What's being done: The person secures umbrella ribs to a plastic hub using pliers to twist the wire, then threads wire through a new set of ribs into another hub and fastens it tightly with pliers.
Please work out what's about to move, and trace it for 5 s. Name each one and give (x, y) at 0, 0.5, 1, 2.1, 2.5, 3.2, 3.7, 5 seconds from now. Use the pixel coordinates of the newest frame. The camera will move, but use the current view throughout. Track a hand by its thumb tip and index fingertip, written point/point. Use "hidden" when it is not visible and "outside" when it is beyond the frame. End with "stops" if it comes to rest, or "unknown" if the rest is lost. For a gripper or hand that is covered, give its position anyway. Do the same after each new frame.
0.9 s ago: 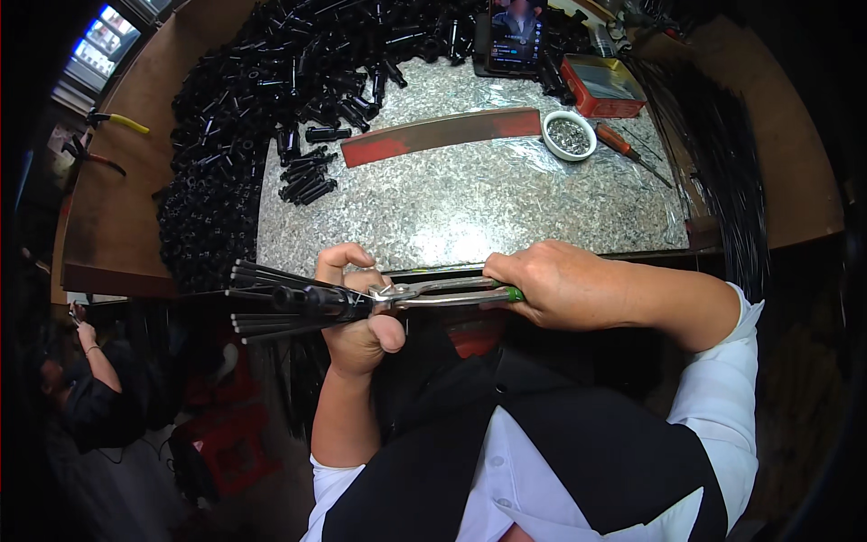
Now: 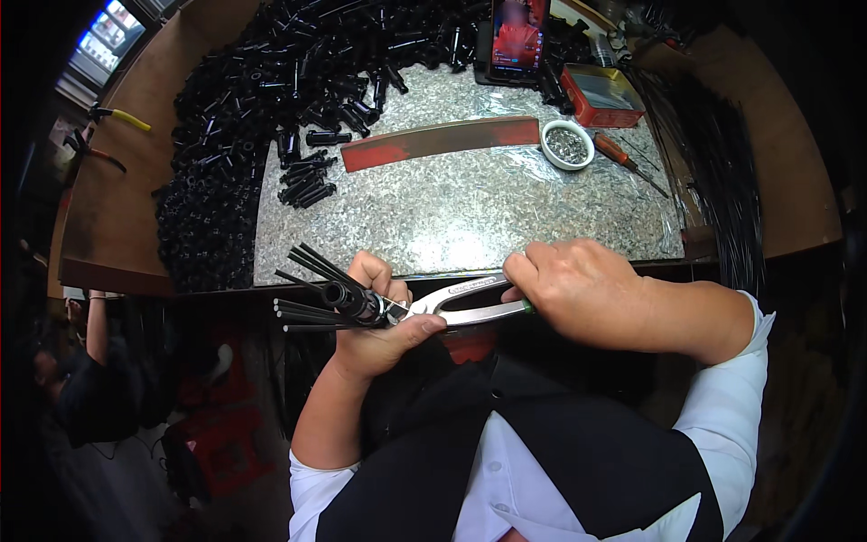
black umbrella rib bundle with plastic hub: (345, 301) (307, 302) (328, 300) (338, 329) (327, 318) (328, 309) (372, 310) (332, 290)
green-handled metal pliers: (467, 301) (492, 258) (494, 242) (484, 323) (485, 314) (474, 295) (490, 295) (534, 208)
left hand: (443, 323)/(378, 294) (346, 337)/(356, 295) (391, 348)/(369, 293) (395, 384)/(381, 298) (410, 360)/(392, 288) (391, 370)/(387, 278) (450, 354)/(428, 276) (420, 322)/(390, 259)
right hand: (530, 290)/(535, 275) (523, 302)/(556, 276) (535, 229)/(561, 216) (535, 353)/(546, 319) (538, 351)/(545, 295) (533, 319)/(539, 284) (542, 304)/(519, 255) (556, 209)/(565, 196)

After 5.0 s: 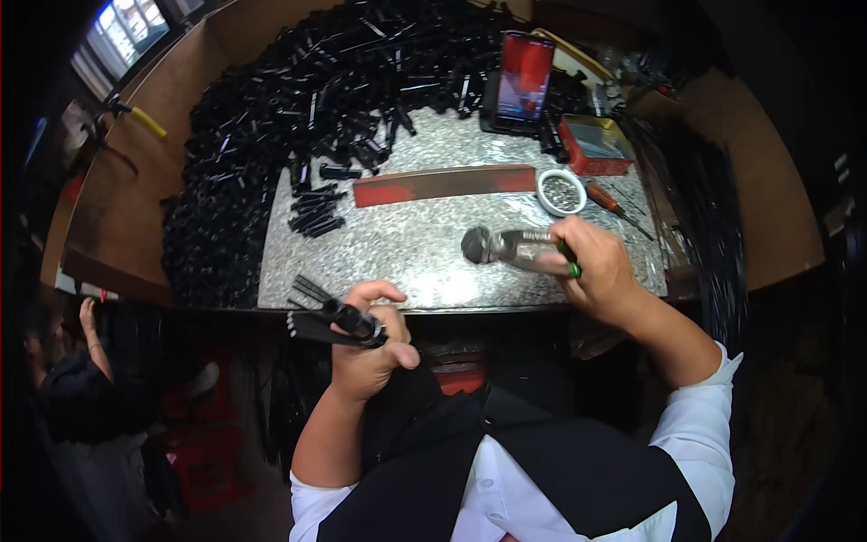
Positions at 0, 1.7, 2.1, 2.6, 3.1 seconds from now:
green-handled metal pliers: (528, 252) (430, 315) (425, 323) (414, 337) (414, 350)
left hand: (423, 352)/(395, 293) (441, 360)/(409, 284) (427, 365)/(388, 284) (442, 352)/(404, 280) (431, 362)/(402, 283)
right hand: (548, 253)/(556, 241) (446, 321)/(444, 305) (424, 336)/(420, 315) (422, 339)/(420, 319) (421, 342)/(419, 323)

